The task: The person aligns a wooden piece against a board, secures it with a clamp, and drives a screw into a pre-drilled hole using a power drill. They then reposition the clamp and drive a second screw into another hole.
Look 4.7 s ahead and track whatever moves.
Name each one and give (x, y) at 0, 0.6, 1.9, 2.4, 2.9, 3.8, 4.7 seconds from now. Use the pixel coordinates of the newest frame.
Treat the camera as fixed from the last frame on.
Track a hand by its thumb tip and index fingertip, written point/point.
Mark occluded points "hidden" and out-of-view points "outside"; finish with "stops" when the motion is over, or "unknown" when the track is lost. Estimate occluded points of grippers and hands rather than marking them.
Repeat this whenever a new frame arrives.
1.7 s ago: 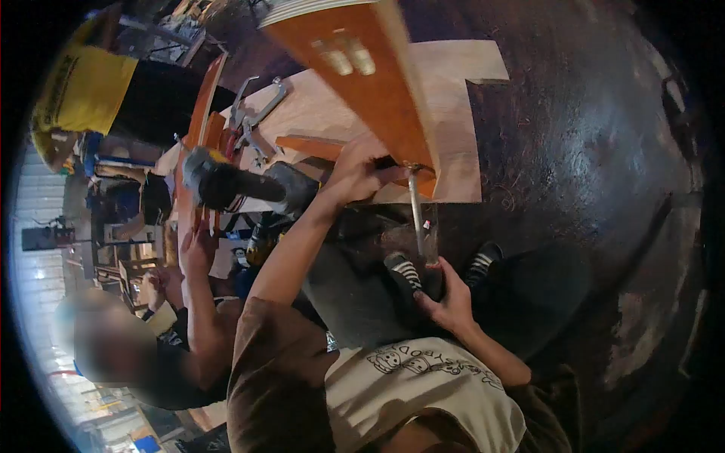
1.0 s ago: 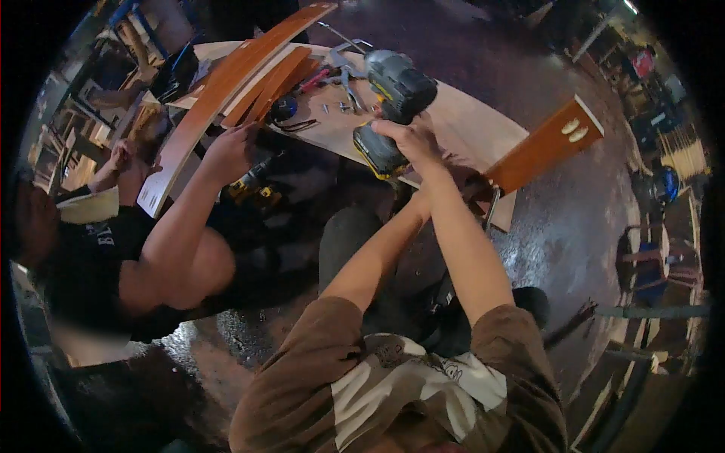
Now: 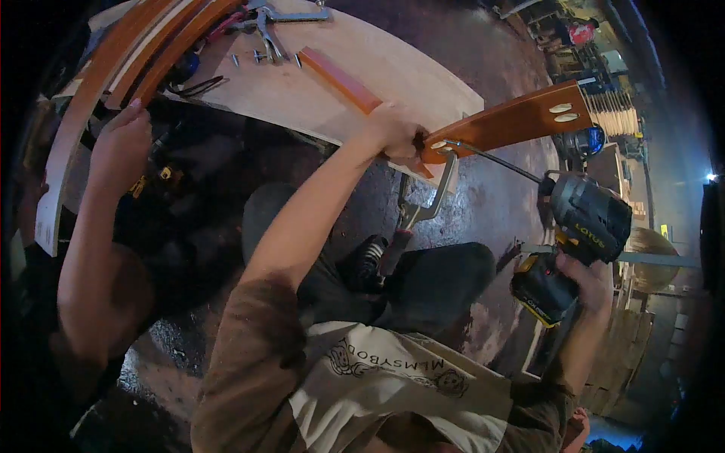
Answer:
grey and yellow cordless drill: (578, 240) (560, 206) (552, 172) (552, 167) (550, 187) (547, 185) (549, 180)
orange wooden plank with pocket holes: (510, 120) (513, 124) (499, 124) (495, 129) (503, 127) (499, 129) (497, 129)
right hand: (559, 259)/(571, 226) (551, 220)/(558, 184) (538, 174)/(537, 161) (539, 179)/(540, 166) (536, 195)/(538, 187) (538, 196)/(537, 172) (537, 192)/(536, 166)

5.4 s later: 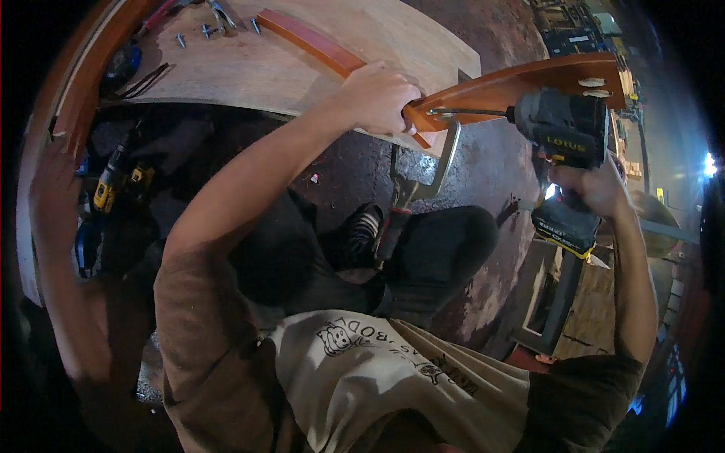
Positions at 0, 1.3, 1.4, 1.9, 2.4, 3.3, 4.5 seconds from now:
grey and yellow cordless drill: (566, 161) (565, 149) (567, 147) (563, 146) (563, 142) (567, 133) (517, 54)
orange wooden plank with pocket holes: (504, 92) (521, 78) (517, 73) (513, 73) (520, 77) (515, 45) (393, 36)
left hand: (406, 123)/(410, 101) (429, 119)/(433, 105) (426, 121)/(427, 109) (423, 119)/(421, 110) (428, 119)/(422, 105) (435, 121)/(441, 110) (427, 111)/(430, 100)
right hand: (556, 174)/(554, 144) (560, 178)/(557, 131) (560, 182)/(565, 130) (560, 182)/(559, 128) (556, 178)/(561, 119) (569, 176)/(576, 160) (518, 48)/(515, 40)

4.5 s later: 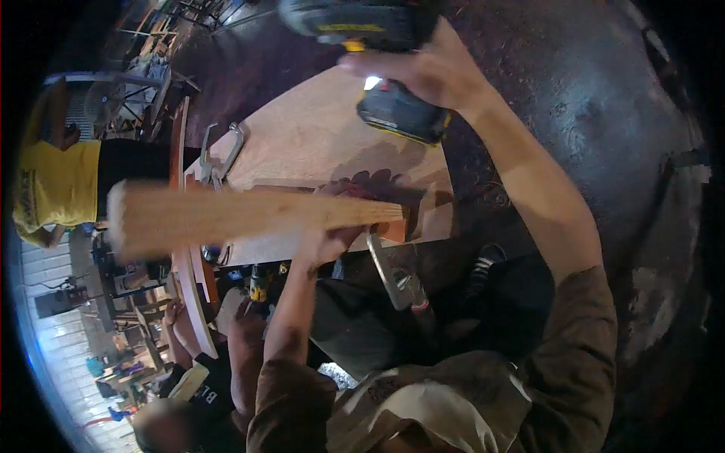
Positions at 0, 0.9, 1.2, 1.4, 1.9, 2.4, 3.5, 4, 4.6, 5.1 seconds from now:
grey and yellow cordless drill: (385, 51) (346, 70) (346, 70) (346, 70) (346, 70) (346, 70) (331, 110) (641, 329) (384, 342) (379, 318)
orange wooden plank with pocket holes: (261, 215) (274, 285) (273, 279) (264, 278) (247, 263) (243, 264) (404, 109) (411, 120) (395, 143) (390, 147)
left hand: (366, 212)/(370, 194) (361, 219)/(365, 200) (361, 219)/(363, 199) (362, 223)/(364, 200) (371, 238)/(369, 197) (369, 237)/(372, 198) (367, 239)/(378, 201) (367, 234)/(372, 202) (370, 232)/(378, 210) (371, 231)/(376, 201)
right hand: (353, 63)/(358, 45) (434, 182)/(420, 152) (412, 242)/(403, 198) (403, 240)/(398, 194) (402, 234)/(411, 202) (398, 234)/(404, 201) (386, 72)/(394, 41) (670, 312)/(681, 253) (468, 362)/(501, 304) (475, 330)/(477, 270)

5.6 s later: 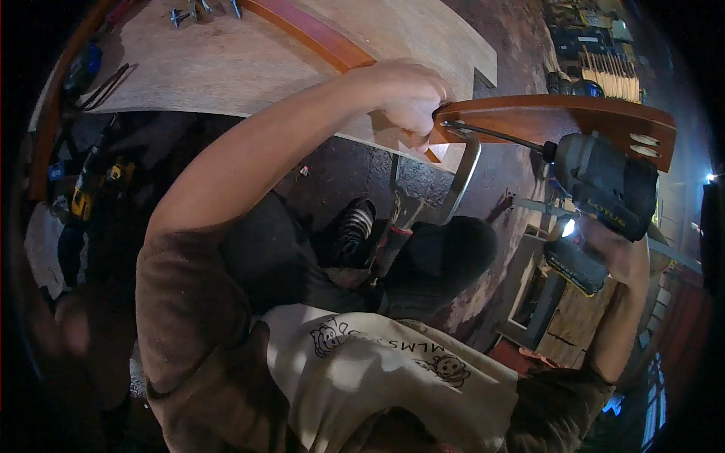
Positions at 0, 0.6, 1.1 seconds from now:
grey and yellow cordless drill: (600, 211) (598, 194) (595, 193)

